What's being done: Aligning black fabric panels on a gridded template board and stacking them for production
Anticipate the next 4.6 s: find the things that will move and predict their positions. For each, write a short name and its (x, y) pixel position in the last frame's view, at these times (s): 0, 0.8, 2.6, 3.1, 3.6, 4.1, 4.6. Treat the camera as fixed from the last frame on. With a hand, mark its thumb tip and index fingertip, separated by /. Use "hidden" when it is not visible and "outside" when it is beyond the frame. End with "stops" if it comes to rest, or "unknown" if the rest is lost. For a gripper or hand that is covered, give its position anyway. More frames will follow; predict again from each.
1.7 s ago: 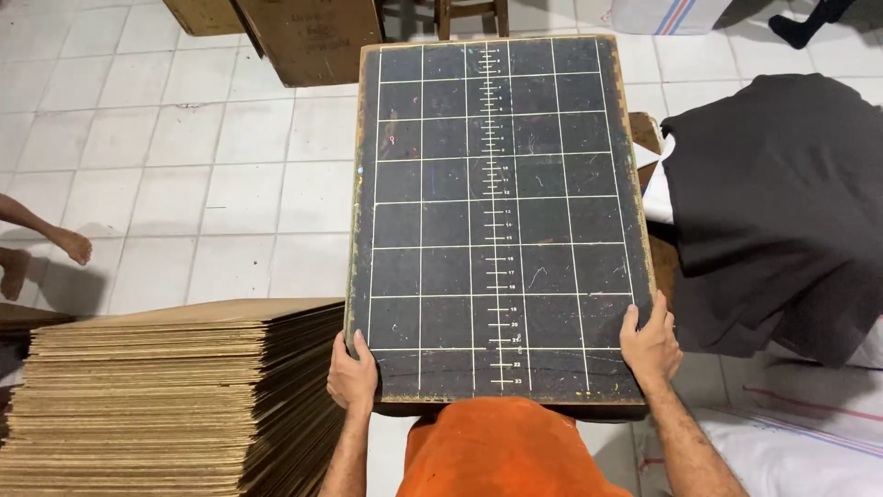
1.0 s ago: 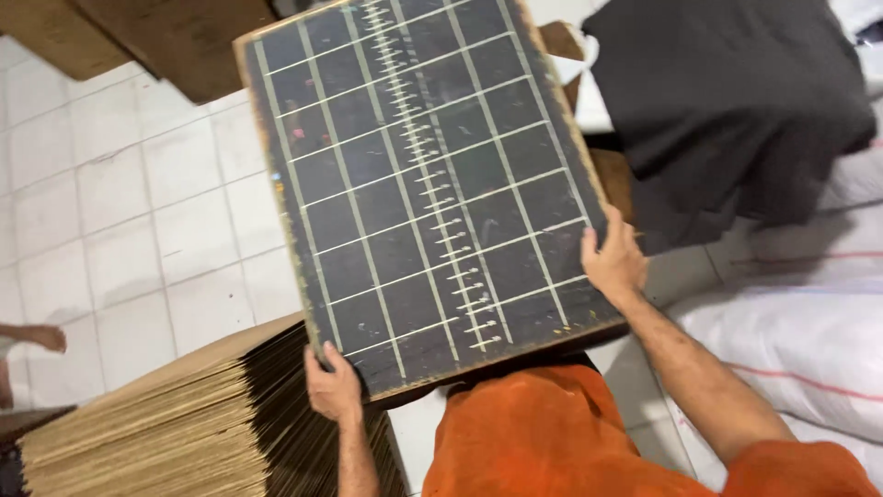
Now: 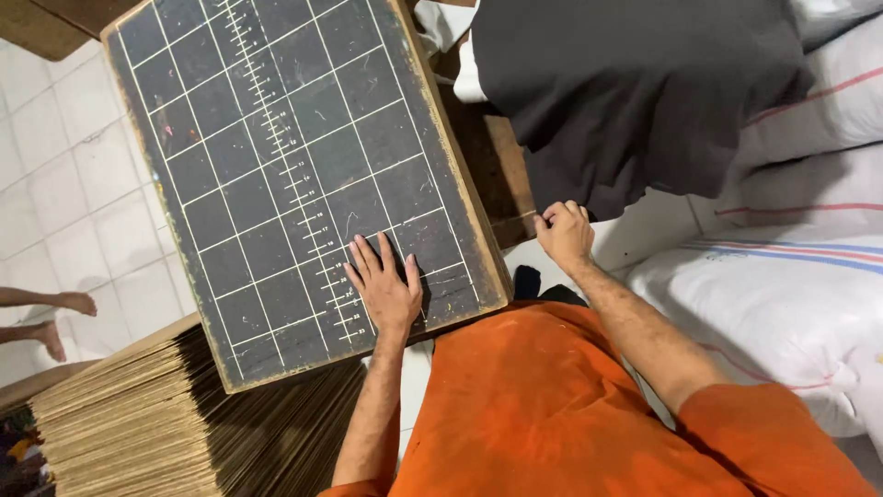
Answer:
black fabric panel: (635, 90) (640, 96) hidden (248, 230) (83, 143) (245, 76) outside
right hand: (534, 221)/(548, 217) (562, 222)/(565, 215) unknown

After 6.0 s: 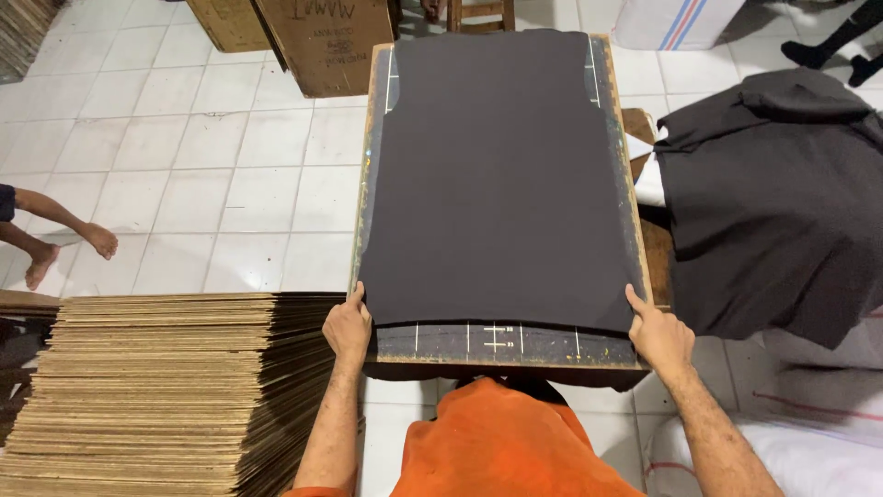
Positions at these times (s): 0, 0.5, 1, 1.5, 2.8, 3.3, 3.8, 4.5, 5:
black fabric panel: (497, 179) (496, 192) (496, 208) (499, 214) (497, 227) (498, 220) stops
left hand: (357, 305)/(360, 287) (357, 327)/(360, 306) (350, 357)/(348, 325) (348, 360)/(339, 336) (351, 381)/(335, 360) (353, 351)/(332, 339) (492, 319)/(474, 285) (399, 136)/(382, 123) (391, 92)/(386, 92)
right hand: (641, 319)/(625, 294) (644, 331)/(647, 307) (644, 363)/(662, 339) (643, 381)/(658, 363) (638, 403)/(645, 389) (672, 369)/(689, 358) (596, 303)/(598, 287) (587, 108)/(601, 101) (582, 77)/(589, 80)

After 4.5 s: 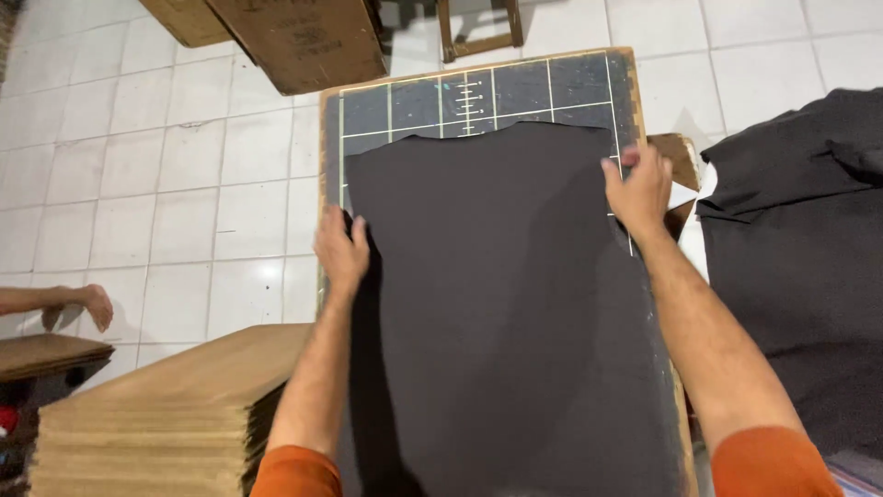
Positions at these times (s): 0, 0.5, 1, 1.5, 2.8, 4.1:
black fabric panel: (499, 318) (496, 302) (495, 297) (502, 284) stops
left hand: (359, 222)/(335, 208) (347, 152)/(339, 154) (351, 148)/(339, 155) (517, 237)/(499, 195) (412, 332)/(397, 301) outside
right hand: (603, 166)/(624, 158) (596, 118)/(607, 124) (598, 118)/(611, 115) (595, 134)/(602, 121) (590, 493)/(633, 459) outside

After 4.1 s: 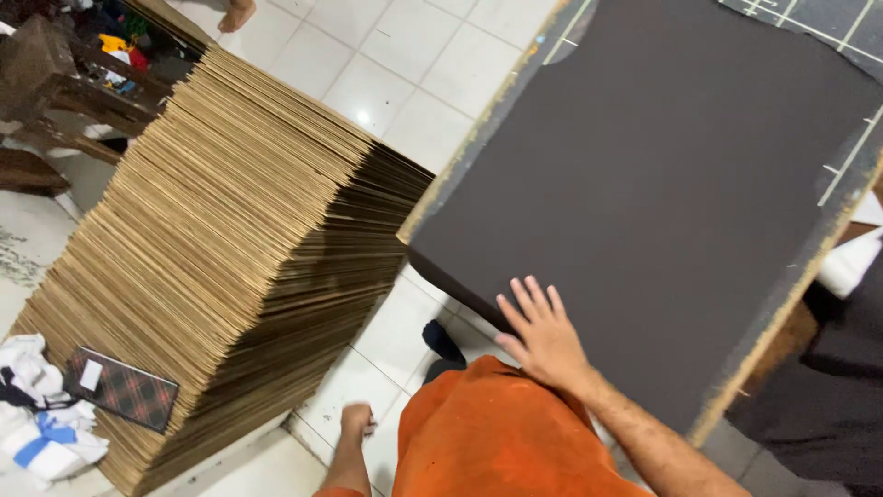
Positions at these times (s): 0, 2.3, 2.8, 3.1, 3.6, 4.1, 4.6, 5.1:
right hand: (501, 333)/(506, 292) outside (520, 130)/(563, 111) (411, 172)/(434, 146) (369, 123)/(374, 122) (335, 103)/(345, 89) (330, 102)/(339, 109) (326, 100)/(339, 110)

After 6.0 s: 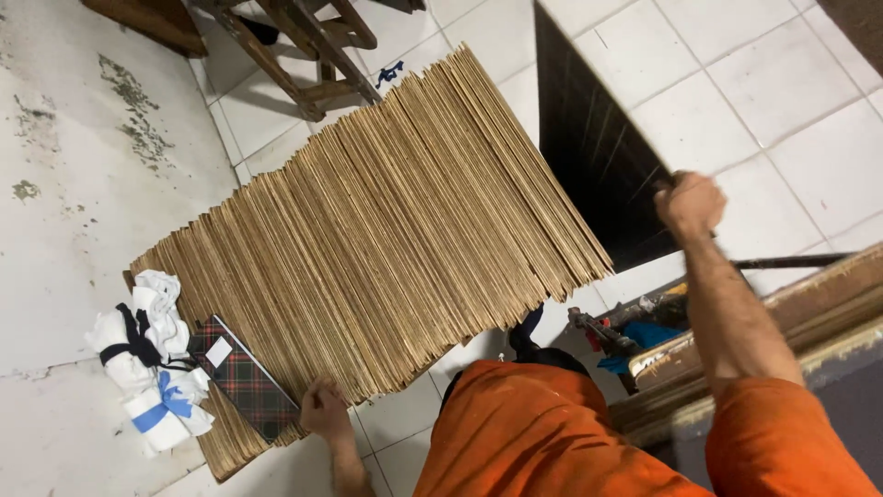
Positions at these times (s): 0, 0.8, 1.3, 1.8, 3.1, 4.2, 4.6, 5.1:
black gridded template board with blue tape: (600, 152) (853, 349) outside outside outside outside stops
left hand: (321, 390)/(324, 380) (501, 406)/(511, 399) (656, 393)/(628, 399) (680, 417)/(653, 405) (673, 417)/(649, 392) outside outside outside
right hand: (658, 189)/(672, 190) outside outside outside outside outside outside outside

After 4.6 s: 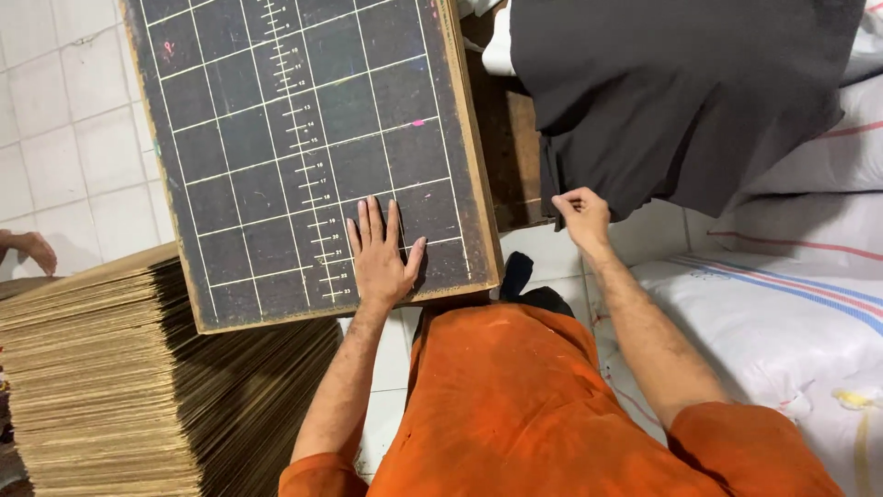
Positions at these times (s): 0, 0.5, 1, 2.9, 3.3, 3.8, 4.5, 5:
black fabric panel: (676, 90) (499, 341) outside outside outside outside outside outside
left hand: (426, 240)/(394, 202) (415, 281)/(393, 240) (355, 478)/(331, 420) outside (112, 175)/(116, 147) outside (179, 158)/(169, 137) (204, 256)/(192, 239)
right hand: (554, 197)/(560, 195) (622, 193)/(625, 184) (322, 433)/(323, 429) outside (447, 43)/(448, 41) outside (437, 76)/(424, 37) (447, 202)/(471, 148)

